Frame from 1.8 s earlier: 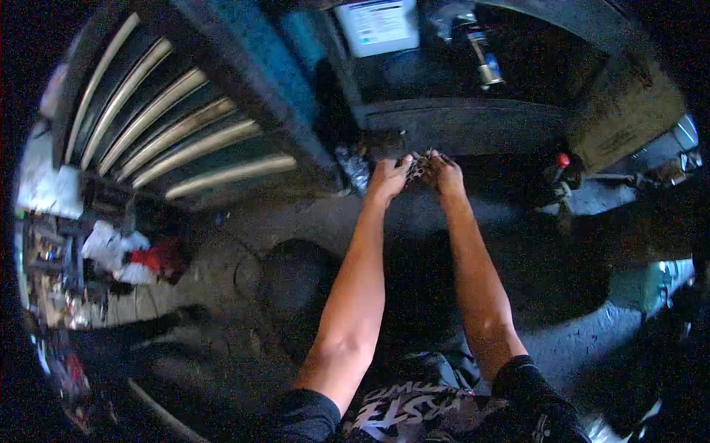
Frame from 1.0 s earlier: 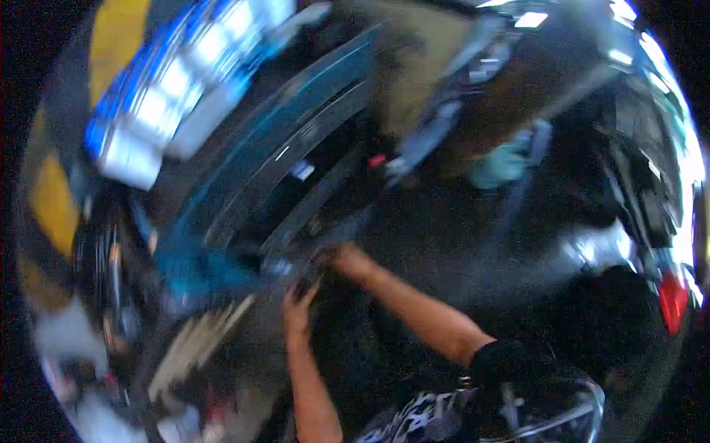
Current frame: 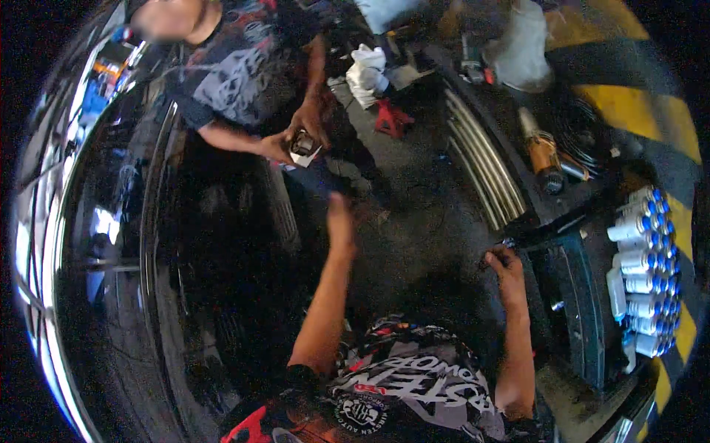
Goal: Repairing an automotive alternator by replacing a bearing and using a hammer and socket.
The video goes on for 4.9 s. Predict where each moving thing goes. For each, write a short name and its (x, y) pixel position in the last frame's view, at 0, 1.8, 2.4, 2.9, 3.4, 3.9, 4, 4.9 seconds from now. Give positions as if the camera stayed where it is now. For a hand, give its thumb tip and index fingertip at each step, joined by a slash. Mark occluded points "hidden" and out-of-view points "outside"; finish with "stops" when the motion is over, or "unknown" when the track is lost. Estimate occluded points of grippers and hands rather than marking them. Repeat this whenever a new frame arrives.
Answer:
small dark metal bracket with bolt: (488, 260) (373, 147) (346, 102) (332, 80) (279, 63) (281, 51) (282, 46) (265, 21)
metal pulley with bearing: (303, 142) (283, 238) (251, 174) hidden hidden hidden hidden hidden
small white cardboard box: (304, 156) (289, 229) (257, 170) (263, 140) (246, 112) (237, 97) (237, 89) (237, 59)
left hand: (336, 192)/(350, 195) (272, 239)/(289, 234) (246, 177)/(257, 178) (260, 138)/(266, 146) (249, 125)/(250, 134) (241, 95)/(238, 104) (246, 89)/(243, 98) (255, 64)/(254, 71)
right hand: (487, 256)/(487, 252) (376, 142)/(375, 146) (392, 141)/(397, 141) (336, 79)/(341, 81) (276, 63)/(279, 64) (282, 49)/(281, 50) (285, 42)/(284, 44) (266, 19)/(266, 20)

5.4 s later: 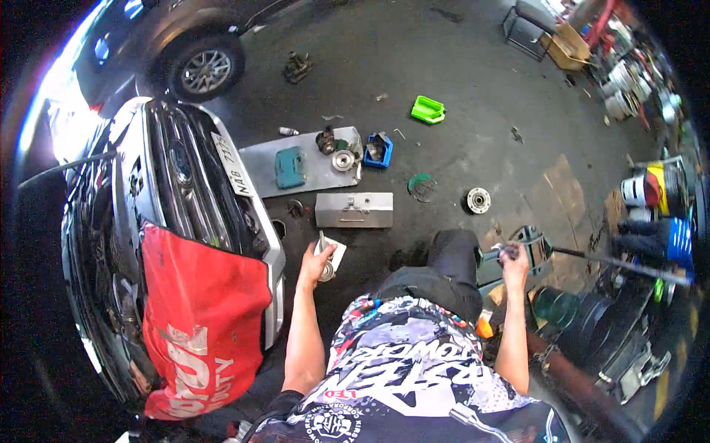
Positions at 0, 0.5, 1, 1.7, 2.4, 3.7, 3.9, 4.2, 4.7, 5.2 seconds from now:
small dark metal bracket with bolt: (506, 253) (500, 89) (417, 5) outside outside hidden hidden hidden outside (315, 4)
metal pulley with bearing: (325, 266) (378, 223) (423, 187) (335, 34) (400, 10) (320, 26) (322, 28) (333, 35) (351, 37) outside
small white cardboard box: (332, 251) hidden hidden (331, 32) (390, 13) (321, 30) (321, 31) (329, 38) (346, 39) (387, 3)
left hand: (332, 248)/(324, 246) (394, 246)/(394, 256) (412, 173)/(421, 185) (318, 33)/(325, 40) (391, 14)/(384, 22) (301, 30)/(315, 38) (305, 34)/(317, 36) (315, 42)/(326, 44) (337, 42)/(344, 47) (388, 5)/(384, 12)
right hand: (505, 252)/(509, 243) (505, 84)/(500, 81) outside outside outside (411, 8)/(417, 13) (424, 4)/(430, 9) outside outside (312, 3)/(311, 8)

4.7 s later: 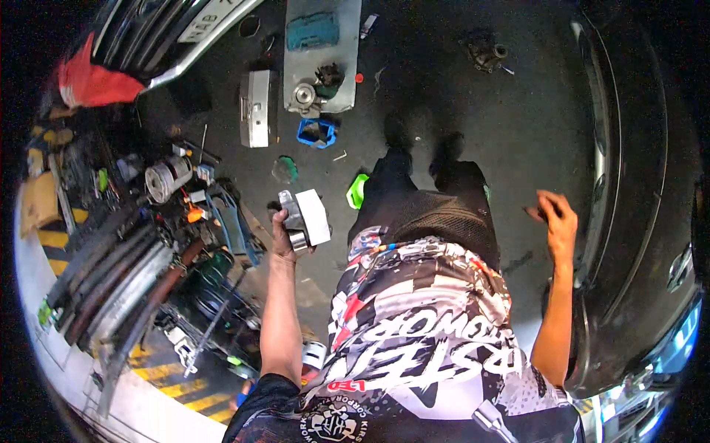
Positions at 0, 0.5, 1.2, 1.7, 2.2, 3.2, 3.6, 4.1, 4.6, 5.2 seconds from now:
small dark metal bracket with bolt: (537, 213) (434, 197) (430, 235) (427, 256) hidden hidden hidden (484, 165) (413, 111) hidden
metal pulley with bearing: (294, 230) (386, 305) (407, 339) (423, 365) (436, 363) (457, 343) (427, 344) (375, 291) (378, 114) (404, 154)
small white cardboard box: (313, 216) (392, 297) (409, 316) (425, 375) (437, 377) (459, 359) (422, 348) (371, 275) (386, 84) (450, 111)
left hand: (284, 212)/(318, 200) (368, 293)/(395, 270) (380, 310)/(401, 288) (403, 363)/(429, 332) (418, 365)/(455, 338) (443, 351)/(467, 325) (406, 342)/(420, 317) (349, 280)/(367, 262) (374, 91)/(386, 98) (387, 135)/(401, 138)
right hand: (543, 202)/(539, 196) (436, 198)/(427, 188) (418, 242)/(409, 236) (430, 262)/(423, 255) (441, 282)/(436, 282) (443, 301)/(446, 296) (420, 277)/(405, 277) (475, 167)/(476, 159) (413, 94)/(412, 88) (455, 108)/(455, 108)

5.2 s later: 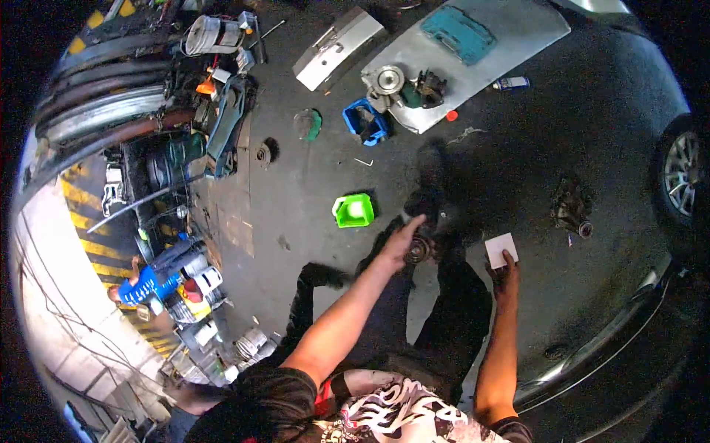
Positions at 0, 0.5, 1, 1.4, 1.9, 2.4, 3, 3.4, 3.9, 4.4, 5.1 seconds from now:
metal pulley with bearing: (418, 248) (277, 204) (199, 121) (209, 122) (318, 137) (373, 161) (376, 168) stops
small white cardboard box: (500, 250) (481, 257) (310, 162) (262, 155) (354, 187) (417, 170) stops
left hand: (422, 216)/(432, 229) (262, 176)/(280, 175) (194, 108)/(205, 105) (209, 105)/(220, 106) (321, 142)/(328, 131) (366, 154)/(372, 148) (356, 144)/(355, 140) (330, 33)/(333, 32) (331, 60)/(333, 44) (333, 46)/(333, 34) (311, 23)/(308, 14)
right hand: (507, 250)/(505, 245) (484, 256)/(488, 252) (313, 165)/(326, 167) (268, 163)/(283, 160) (361, 188)/(360, 191) (393, 185)/(400, 187) (376, 219)/(384, 223) (377, 191)/(386, 197) (367, 145)/(375, 147) stops

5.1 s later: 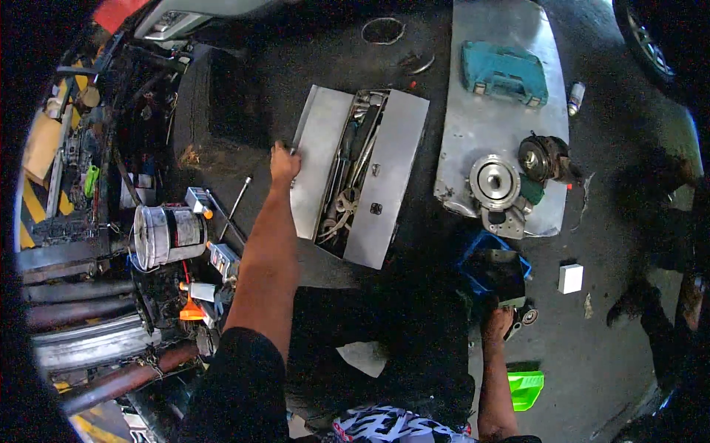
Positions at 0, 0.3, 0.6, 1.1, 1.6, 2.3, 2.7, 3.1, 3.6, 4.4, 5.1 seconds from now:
grey metal toolbox with two lids: (357, 175) (360, 177) (355, 179) (368, 183) stops
locking pliers: (339, 215) (339, 215) (339, 215) (339, 215) (339, 215) (272, 206) (307, 179) (310, 180) (302, 191) (283, 210) (283, 210)
chrome ratchet wrench: hidden hidden hidden (353, 171) (353, 171) (353, 171) (353, 171) (353, 171) (353, 171) (348, 154) (313, 187)
left hand: (296, 157)/(283, 144) (315, 155)/(303, 151) (378, 178)/(365, 172) (442, 208)/(432, 195) (364, 230)/(337, 217) (274, 174)/(284, 192) (321, 172)/(309, 182) (323, 183)/(307, 179) (318, 188)/(303, 178) (342, 164)/(340, 168) (328, 171)/(319, 169)
right hand: (493, 303)/(498, 294) (488, 305)/(497, 299) (499, 299)/(498, 293) (501, 291)/(504, 293) (498, 292)/(497, 294) (493, 297)/(500, 290) (497, 306)/(502, 302) (492, 302)/(499, 298) (495, 298)/(501, 290) (493, 300)/(499, 296) (494, 305)/(500, 296)

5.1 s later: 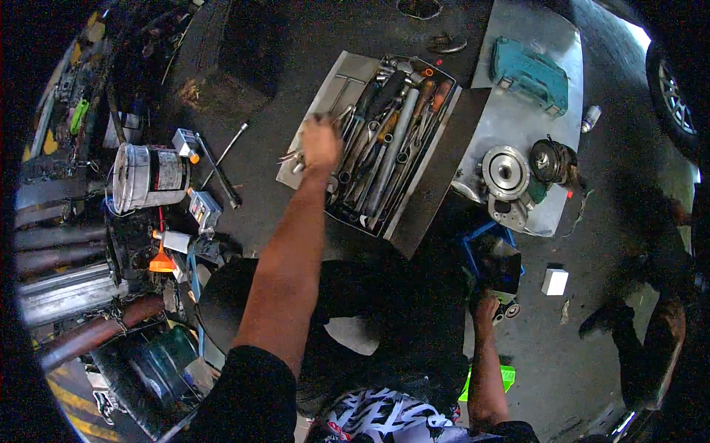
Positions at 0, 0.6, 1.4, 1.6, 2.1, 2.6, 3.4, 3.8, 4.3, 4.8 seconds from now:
grey metal pipe: (393, 150) (401, 125) (327, 119) (322, 127) stops
black-handled hammer: (386, 95) (386, 95) (386, 95) (388, 90) (384, 79) (289, 110) hidden hidden (259, 262) (202, 278)
blue plastic bin of metal parts: (491, 258) (491, 257) (493, 257) (492, 257) (492, 258) (498, 259) (545, 294) (557, 146) (515, 89) (529, 95)
left hand: (340, 126)/(330, 122) (406, 132)/(392, 122) (354, 103)/(347, 94) (385, 112)/(373, 98) (376, 77)/(364, 89) (238, 105)/(243, 98) (228, 316)/(238, 307) (237, 333)/(248, 326) (233, 338)/(243, 333) (201, 312)/(202, 301)
right hand: (477, 294)/(485, 285) (477, 292)/(480, 291) (475, 292)/(478, 292) (476, 293)/(481, 289) (475, 294)/(481, 291) (481, 285)/(486, 277) (514, 302)/(525, 295) (530, 177)/(539, 167) (513, 114)/(520, 112) (484, 186)/(484, 180)

